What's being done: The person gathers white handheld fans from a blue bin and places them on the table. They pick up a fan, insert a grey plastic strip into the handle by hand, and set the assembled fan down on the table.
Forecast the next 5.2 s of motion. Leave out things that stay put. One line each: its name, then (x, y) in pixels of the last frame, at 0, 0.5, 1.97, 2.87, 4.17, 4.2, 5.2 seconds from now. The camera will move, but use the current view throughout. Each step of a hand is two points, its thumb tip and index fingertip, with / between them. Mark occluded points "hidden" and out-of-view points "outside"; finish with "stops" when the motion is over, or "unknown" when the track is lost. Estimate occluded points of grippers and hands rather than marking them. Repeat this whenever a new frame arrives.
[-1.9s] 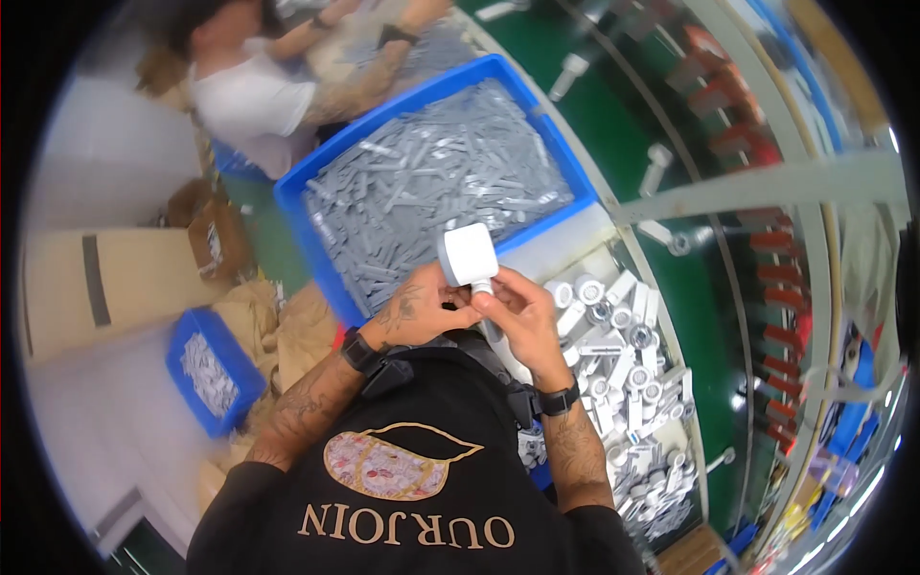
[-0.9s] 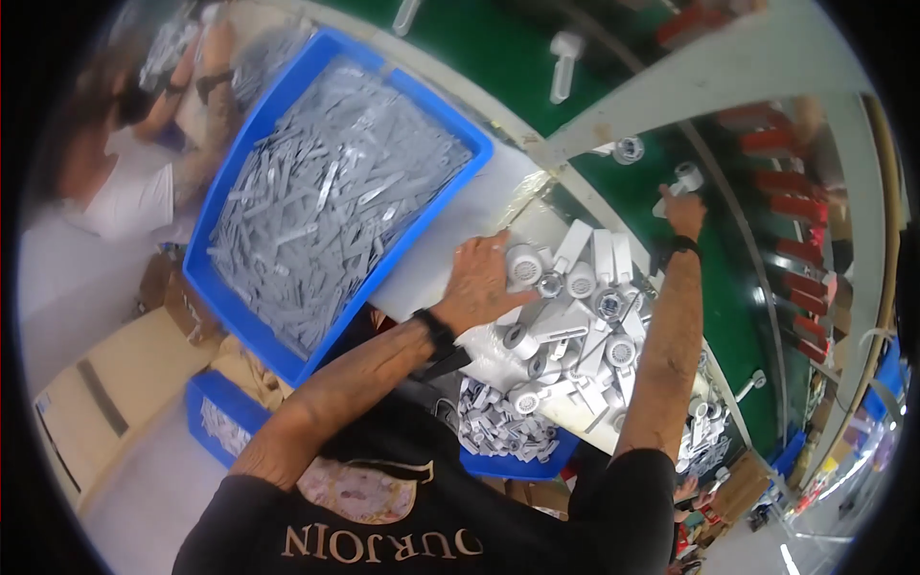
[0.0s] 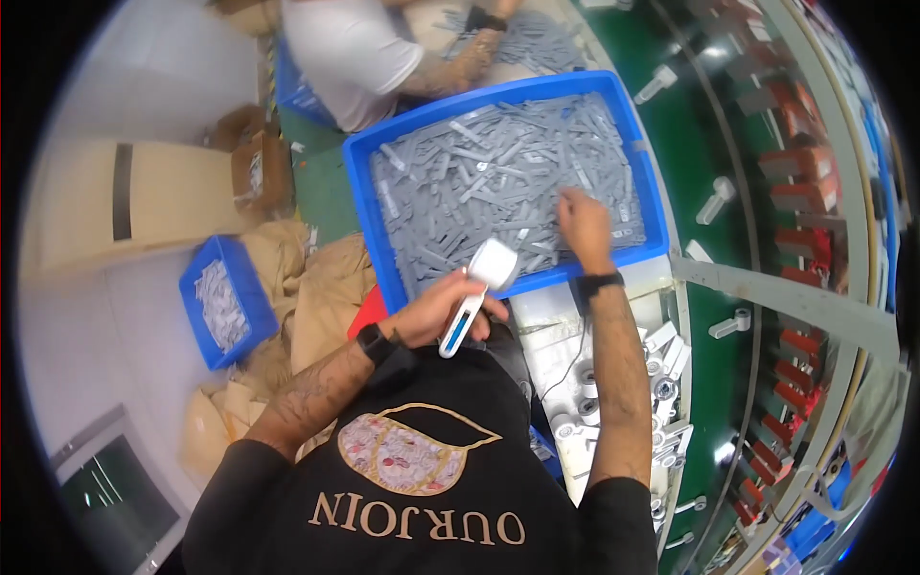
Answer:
white handheld fan: (479, 292) (488, 259) (430, 266) (418, 219) (604, 326) (612, 326) (726, 300)
grey plastic strip: hidden (528, 292) (467, 315) hidden hidden hidden hidden
grey plastic strip: hidden hidden hidden (460, 235) (571, 359) (576, 359) hidden
left hand: (478, 284)/(495, 299) (497, 269)/(513, 245) (457, 308)/(466, 279) (423, 232)/(439, 211) (569, 345)/(572, 326) (578, 344)/(580, 323) (585, 336)/(572, 311)
right hand: (561, 204)/(563, 195) (523, 308)/(523, 277) (445, 295)/(449, 261) (469, 255)/(472, 221) (571, 339)/(580, 308) (573, 340)/(585, 309) (613, 363)/(634, 325)

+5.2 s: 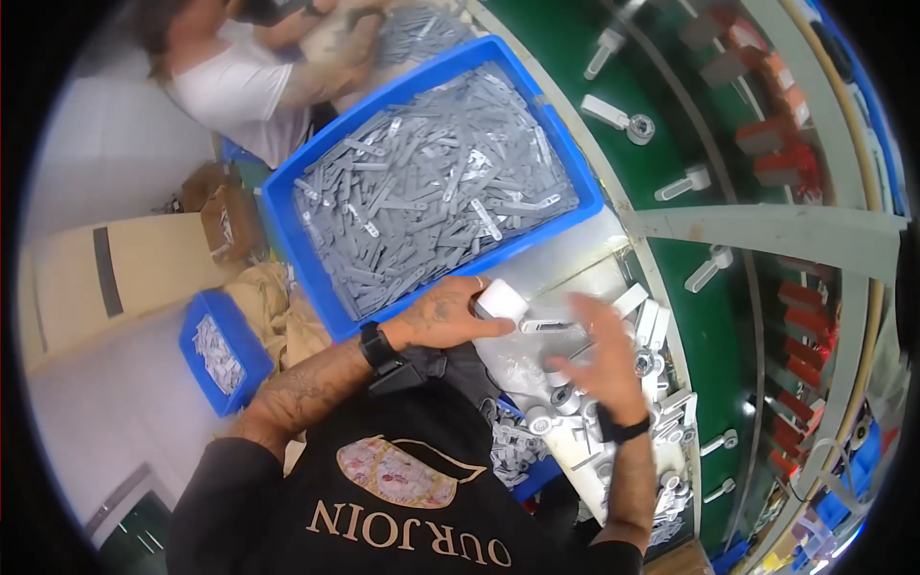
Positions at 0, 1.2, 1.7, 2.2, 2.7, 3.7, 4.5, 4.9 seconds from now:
white handheld fan: (517, 313) (337, 263) (360, 243) (367, 246) (375, 268) (357, 251) (333, 237) (329, 276)
grey plastic strip: hidden (390, 246) (375, 284) (388, 287) (403, 315) hidden (362, 273) hidden
left hand: (510, 326)/(497, 300) (335, 283)/(350, 253) (373, 282)/(389, 272) (383, 275)/(397, 261) (386, 299)/(392, 266) (364, 280)/(374, 263) (349, 257)/(355, 242) (317, 293)/(340, 269)
right hand: (559, 350)/(573, 304) (390, 248)/(389, 232) (382, 290)/(372, 272) (392, 292)/(374, 263) (376, 286)/(377, 261) (345, 276)/(362, 242) (351, 285)/(352, 256) (349, 296)/(347, 295)

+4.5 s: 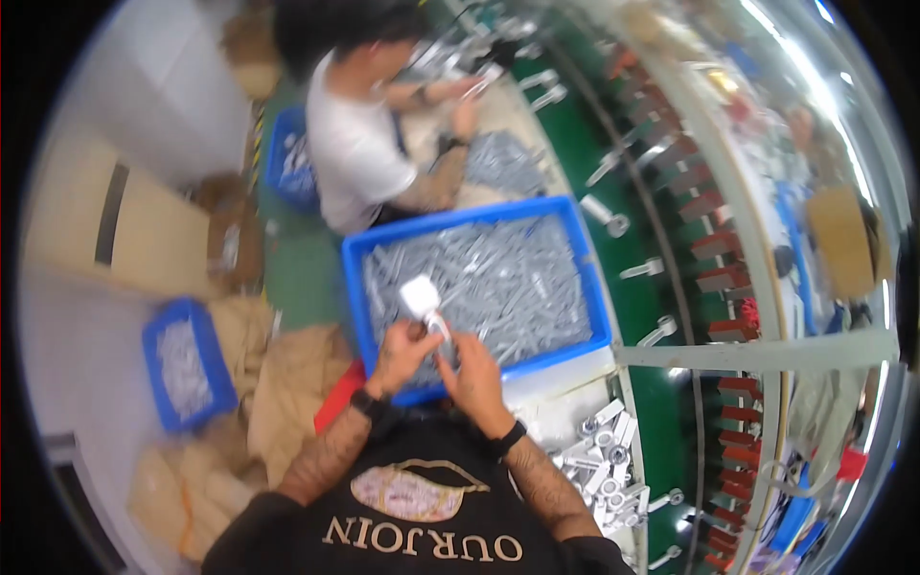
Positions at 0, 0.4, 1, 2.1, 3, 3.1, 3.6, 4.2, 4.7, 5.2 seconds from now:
white handheld fan: (430, 313) (400, 338) (395, 327) (484, 351) (529, 392) (528, 385) (543, 371) (581, 396) (669, 396) (664, 357)
grey plastic strip: hidden hidden (525, 278) (493, 379) (515, 420) (520, 420) (540, 418) (560, 416) hidden hidden
left hand: (439, 334)/(439, 322) (400, 355)/(417, 340) (408, 350)/(413, 331) (475, 371)/(479, 351) (509, 409)/(514, 389) (509, 401)/(516, 380) (519, 376)/(523, 379) (557, 403)/(554, 390) (510, 417)/(506, 409) (502, 403)/(503, 409)
right hand: (440, 357)/(450, 335) (429, 366)/(418, 364) (520, 282)/(525, 279) (486, 390)/(492, 366) (510, 397)/(510, 373) (515, 402)/(518, 371) (540, 398)/(560, 368) (549, 417)/(566, 404) (652, 400)/(655, 406) (641, 391)/(641, 395)

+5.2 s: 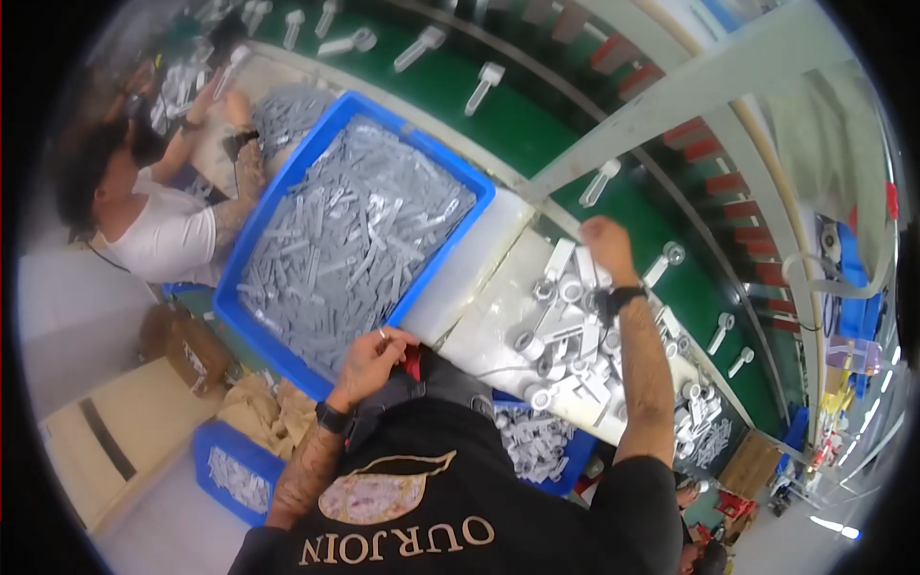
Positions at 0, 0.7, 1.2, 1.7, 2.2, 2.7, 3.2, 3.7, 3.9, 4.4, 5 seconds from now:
white handheld fan: hidden (376, 332) (299, 370) (301, 369) (329, 364) (326, 371) (297, 378) (254, 371) (258, 364) (293, 340) (348, 328)
grey plastic strip: hidden hidden hidden (382, 272) (364, 367) (352, 376) (348, 395) hidden hidden hidden hidden
grey plastic strip: hidden hidden hidden hidden hidden hidden hidden (337, 280) (332, 263) (332, 369) (378, 351)
left hand: (403, 348)/(413, 350) (376, 322)/(409, 326) (300, 355)/(323, 352) (305, 365)/(317, 344) (356, 369)/(348, 326) (364, 374)/(354, 343) (341, 391)/(326, 355) (280, 365)/(276, 353) (262, 364)/(278, 344) (325, 353)/(319, 330) (379, 349)/(364, 314)
right hand: (582, 226)/(587, 229) (430, 366)/(387, 345) (396, 233)/(386, 222) (382, 280)/(387, 271) (377, 377)/(361, 357) (362, 376)/(347, 354) (319, 388)/(312, 368) (338, 271)/(355, 266) (328, 268)/(341, 261) (336, 369)/(320, 342) (390, 361)/(367, 339)

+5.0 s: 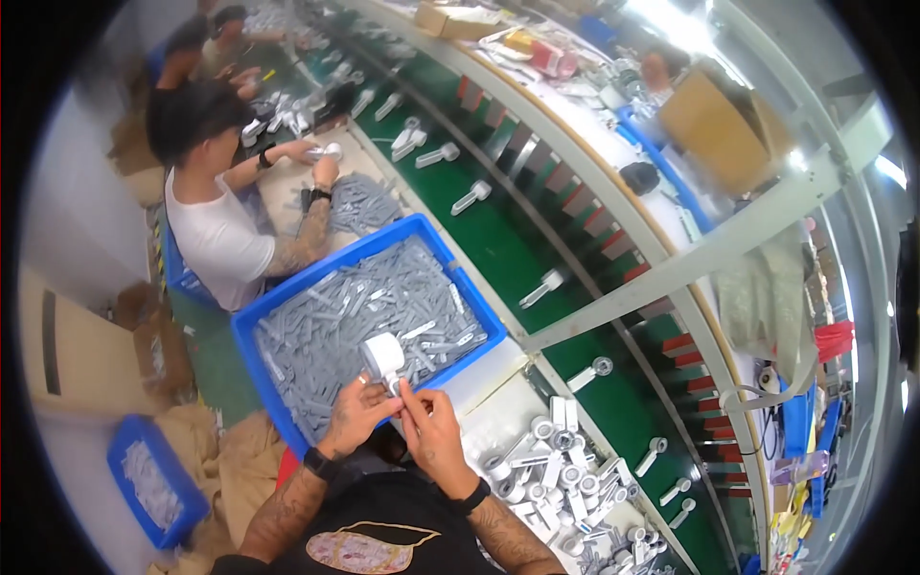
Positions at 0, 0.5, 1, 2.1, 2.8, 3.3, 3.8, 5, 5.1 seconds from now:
white handheld fan: (390, 371) (412, 392) (429, 394) (601, 386) (573, 368) stops
white handheld fan: hidden hidden hidden hidden (425, 397) (331, 382) (339, 392) (393, 401) (393, 400)
grey plastic strip: (404, 398) (416, 433) (437, 430) hidden hidden hidden hidden hidden hidden
grey plastic strip: hidden hidden hidden hidden hidden hidden (408, 386) (405, 430) (404, 428)
left hand: (396, 403)/(392, 373) (414, 421)/(413, 402) (430, 419)/(430, 402) (432, 443)/(431, 435) (428, 437)/(422, 424) (343, 405)/(342, 395) (342, 398)/(346, 388) (399, 421)/(399, 409) (400, 423)/(400, 411)
right hand: (407, 412)/(404, 383) (409, 413)/(407, 392) (426, 408)/(426, 389) (586, 394)/(596, 403) (431, 399)/(448, 380) (406, 343)/(406, 335) (396, 388)/(401, 378) (407, 432)/(399, 408) (408, 435)/(400, 411)

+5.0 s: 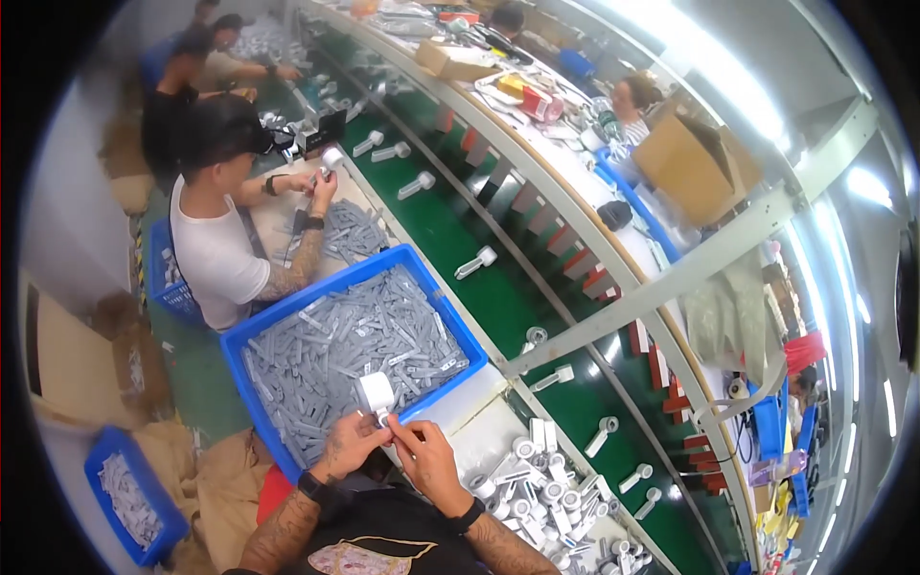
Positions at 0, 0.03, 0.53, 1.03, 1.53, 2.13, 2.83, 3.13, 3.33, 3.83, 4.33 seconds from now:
white handheld fan: (381, 408) (380, 407) (377, 405) (357, 418) (269, 425) (286, 407) (360, 391) (370, 397) (378, 389) (379, 400) (394, 400)
grey plastic strip: (394, 434) (393, 433) (400, 438) (373, 454) hidden hidden hidden hidden hidden hidden hidden
grey plastic strip: hidden hidden hidden hidden hidden (411, 310) (381, 407) (394, 427) (396, 405) (400, 419) (415, 425)
left hand: (386, 428)/(385, 417) (387, 430)/(386, 419) (381, 426)/(381, 413) (360, 444)/(359, 422) (281, 427)/(279, 419) (274, 405)/(295, 403) (372, 410)/(373, 391) (382, 414)/(386, 406) (389, 409)/(392, 394) (390, 421)/(390, 407) (405, 422)/(405, 407)
right hand: (396, 437)/(389, 413) (396, 440)/(389, 416) (391, 434)/(392, 408) (351, 431)/(347, 413) (398, 321)/(399, 320) (414, 303)/(412, 305) (393, 421)/(389, 396) (405, 425)/(400, 403) (408, 422)/(402, 399) (409, 435)/(401, 411) (418, 436)/(418, 407)

